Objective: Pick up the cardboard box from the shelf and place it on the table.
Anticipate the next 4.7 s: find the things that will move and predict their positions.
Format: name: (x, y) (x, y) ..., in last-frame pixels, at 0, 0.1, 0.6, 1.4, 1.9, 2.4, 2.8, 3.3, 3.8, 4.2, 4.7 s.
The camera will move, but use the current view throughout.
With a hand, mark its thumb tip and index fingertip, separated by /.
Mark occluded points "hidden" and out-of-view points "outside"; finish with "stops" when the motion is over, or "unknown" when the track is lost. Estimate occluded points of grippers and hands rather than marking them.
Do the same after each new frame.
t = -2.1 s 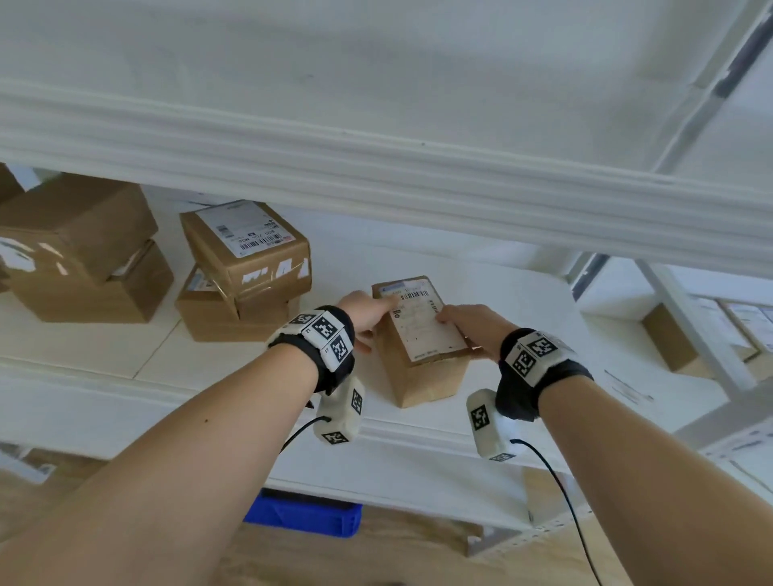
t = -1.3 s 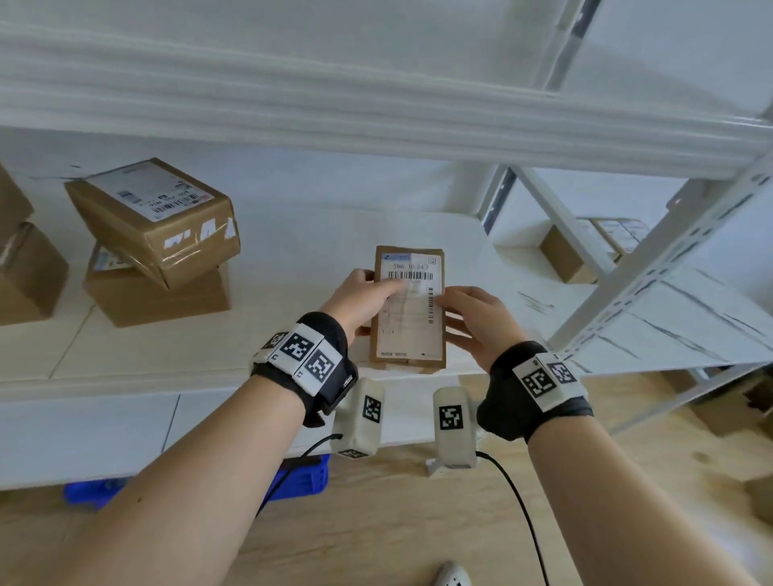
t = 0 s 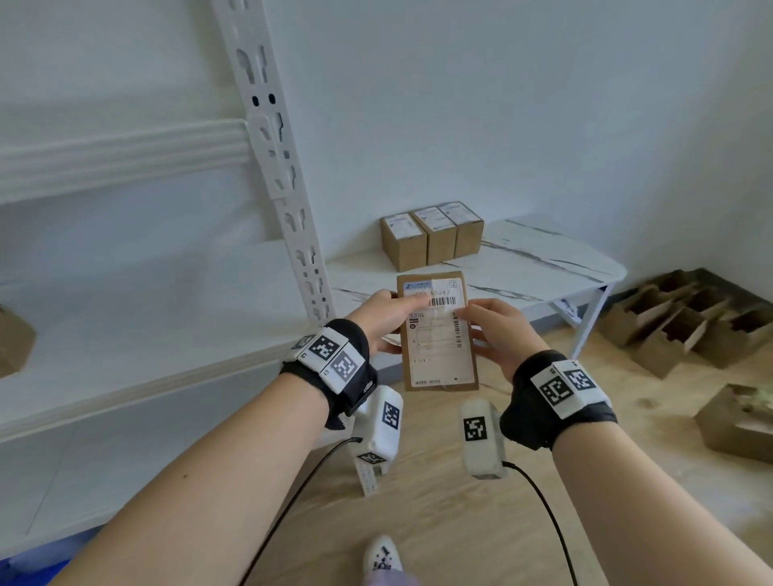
narrow cardboard box with blue-marked label: (436, 331) (454, 313) (491, 210) (508, 185) (490, 216) (488, 216) (494, 205) (494, 205) (494, 205) hidden hidden
left hand: (430, 295)/(419, 304) (447, 276)/(436, 288) (485, 185)/(482, 200) (494, 175)/(496, 178) (471, 197)/(466, 198) (463, 196)/(458, 197) (443, 182)/(434, 182) (412, 200)/(395, 196) (371, 273)/(345, 266) (271, 313)/(227, 295) (13, 362)/outside
right hand: (454, 313)/(458, 308) (469, 296)/(474, 291) (505, 198)/(507, 195) (515, 179)/(512, 178) (497, 206)/(494, 205) (491, 203)/(489, 203) (476, 174)/(468, 169) (438, 195)/(419, 189) (395, 254)/(371, 266) (296, 283)/(259, 289) (75, 296)/(42, 303)

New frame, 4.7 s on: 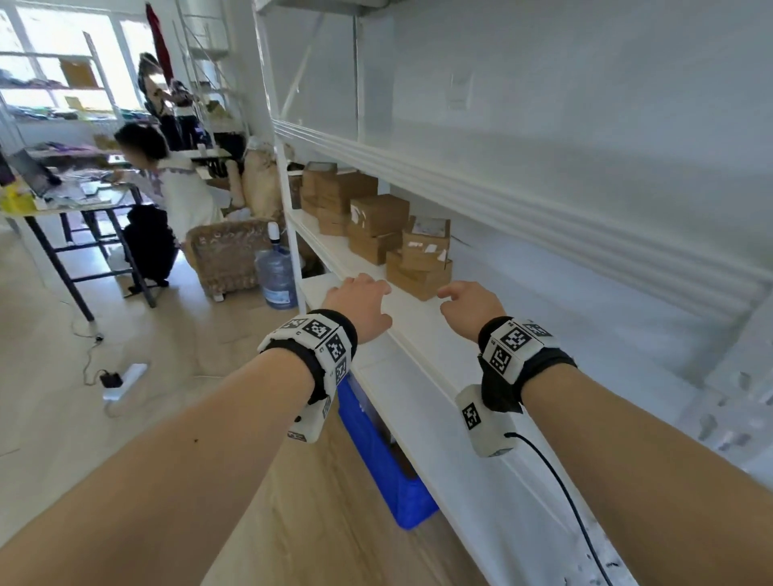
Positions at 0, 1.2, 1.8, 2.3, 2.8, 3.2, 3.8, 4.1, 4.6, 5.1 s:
taped cardboard box with red-marked label: (426, 244) (427, 242) (433, 250) (431, 248) (428, 254) (431, 262) (461, 320) (473, 376) (546, 541) outside
left hand: (389, 313)/(388, 284) (406, 214)/(415, 211) (426, 223)/(419, 224) (419, 227)/(418, 220) (419, 227)/(415, 228) (424, 228)/(419, 235) (444, 272)/(455, 275) (461, 311)/(472, 320) (528, 444)/(552, 446) outside
right hand: (449, 302)/(436, 290) (441, 248)/(451, 242) (406, 256)/(449, 248) (419, 261)/(445, 249) (430, 268)/(454, 267) (448, 258)/(439, 254) (476, 300)/(475, 295) (488, 356)/(493, 346) (586, 563)/(599, 538) outside

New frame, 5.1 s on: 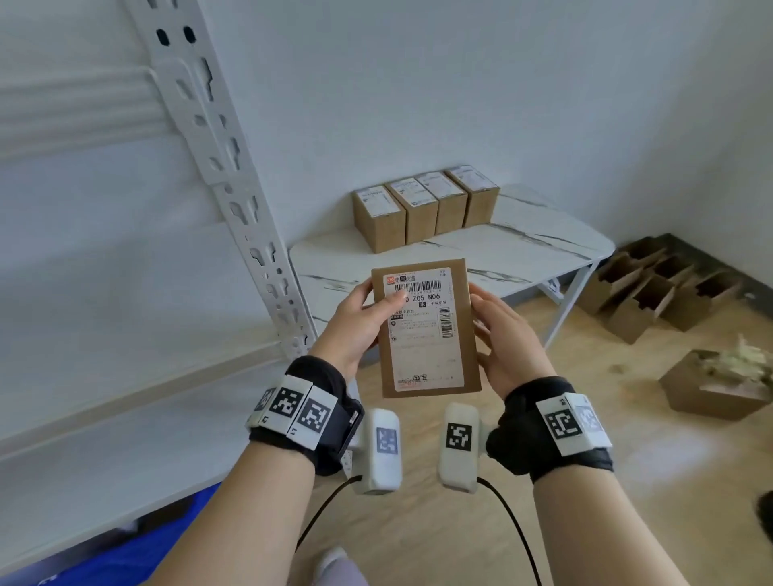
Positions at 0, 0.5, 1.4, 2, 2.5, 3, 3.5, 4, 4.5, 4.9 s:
taped cardboard box with red-marked label: (425, 327) (419, 253) (402, 254) stops
left hand: (406, 290)/(398, 279) (403, 214)/(404, 222) (386, 226)/(386, 235) (369, 212)/(356, 225) (379, 171)/(359, 165) (405, 168)/(379, 156) (418, 250)/(389, 237) (181, 406)/(144, 389) outside outside
right hand: (472, 297)/(458, 282) (443, 223)/(436, 218) (416, 229)/(412, 229) (423, 214)/(421, 221) (429, 166)/(419, 158) (451, 162)/(438, 146) (444, 237)/(421, 231) (226, 368)/(194, 357) outside outside

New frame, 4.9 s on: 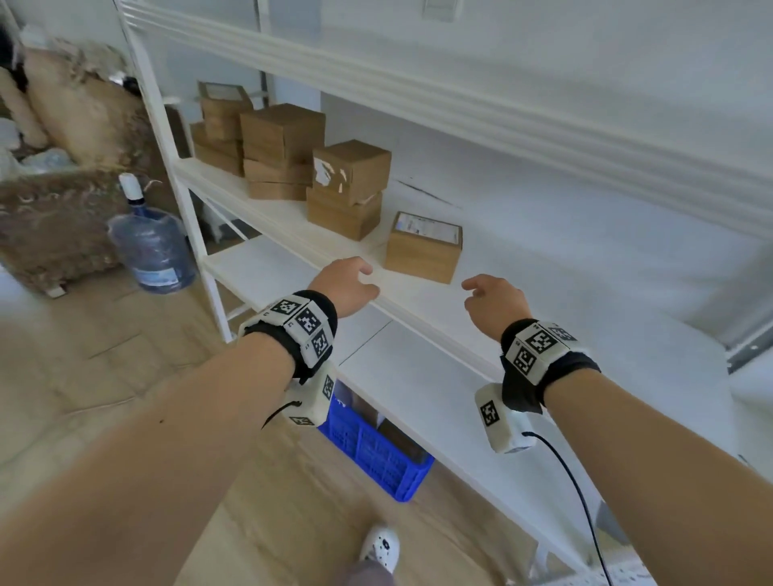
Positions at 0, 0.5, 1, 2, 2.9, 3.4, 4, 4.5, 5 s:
cardboard box with blue-marked label: (424, 246) (424, 246) (429, 243) (439, 273) (570, 381) outside outside outside outside
left hand: (377, 287)/(370, 270) (405, 235)/(384, 229) (417, 227)/(404, 235) (428, 249)/(433, 257) (568, 340)/(567, 334) outside outside outside outside
right hand: (474, 297)/(463, 281) (468, 227)/(471, 215) (462, 227)/(468, 237) (465, 273)/(462, 273) (619, 399)/(619, 395) outside outside outside outside

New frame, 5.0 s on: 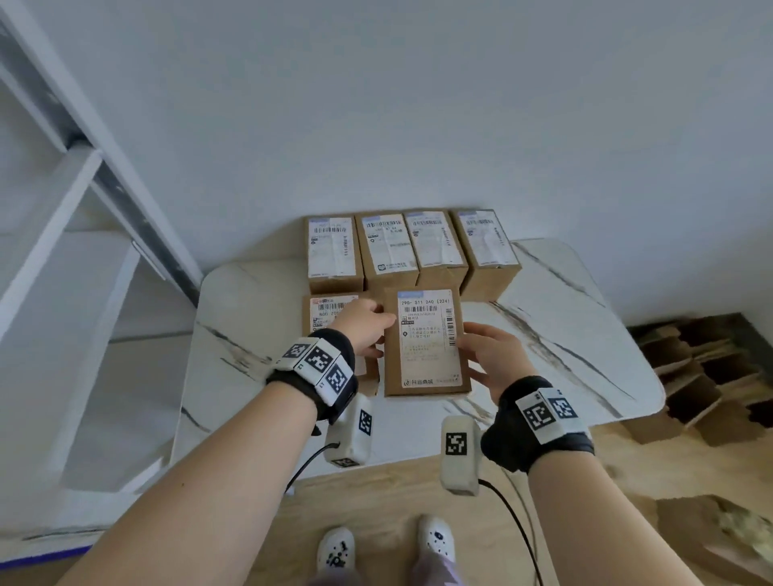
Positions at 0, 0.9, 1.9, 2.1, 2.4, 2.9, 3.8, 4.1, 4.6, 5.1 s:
cardboard box with blue-marked label: (425, 341) (404, 332) (408, 338) stops
left hand: (394, 315)/(397, 316) (334, 311)/(312, 298) (352, 256)/(331, 207) (366, 281)/(339, 231) (378, 405)/(338, 359) outside unknown
right hand: (459, 343)/(454, 326) (429, 335)/(428, 317) (418, 261)/(416, 218) (437, 278)/(434, 237) (462, 370)/(435, 329) outside unknown

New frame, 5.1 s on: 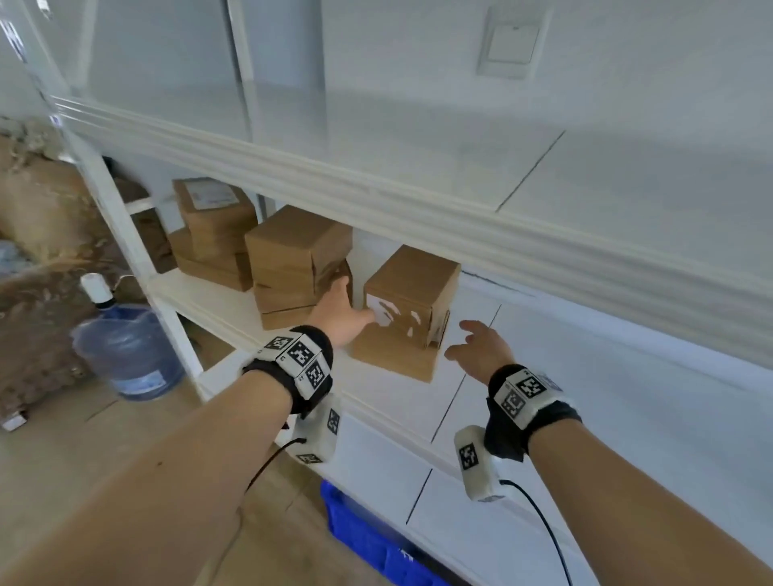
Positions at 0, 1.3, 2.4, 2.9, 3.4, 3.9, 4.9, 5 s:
cardboard box with torn white label remnants: (412, 294) (526, 337) (534, 373) (565, 409) (629, 563) outside hidden hidden
left hand: (376, 313)/(345, 277) (518, 276)/(508, 292) (507, 347)/(518, 363) (533, 375)/(559, 401) (614, 523)/(630, 557) outside unknown
right hand: (444, 348)/(459, 321) (556, 322)/(585, 306) (563, 419)/(567, 379) (599, 443)/(600, 417) outside/(698, 580) outside unknown

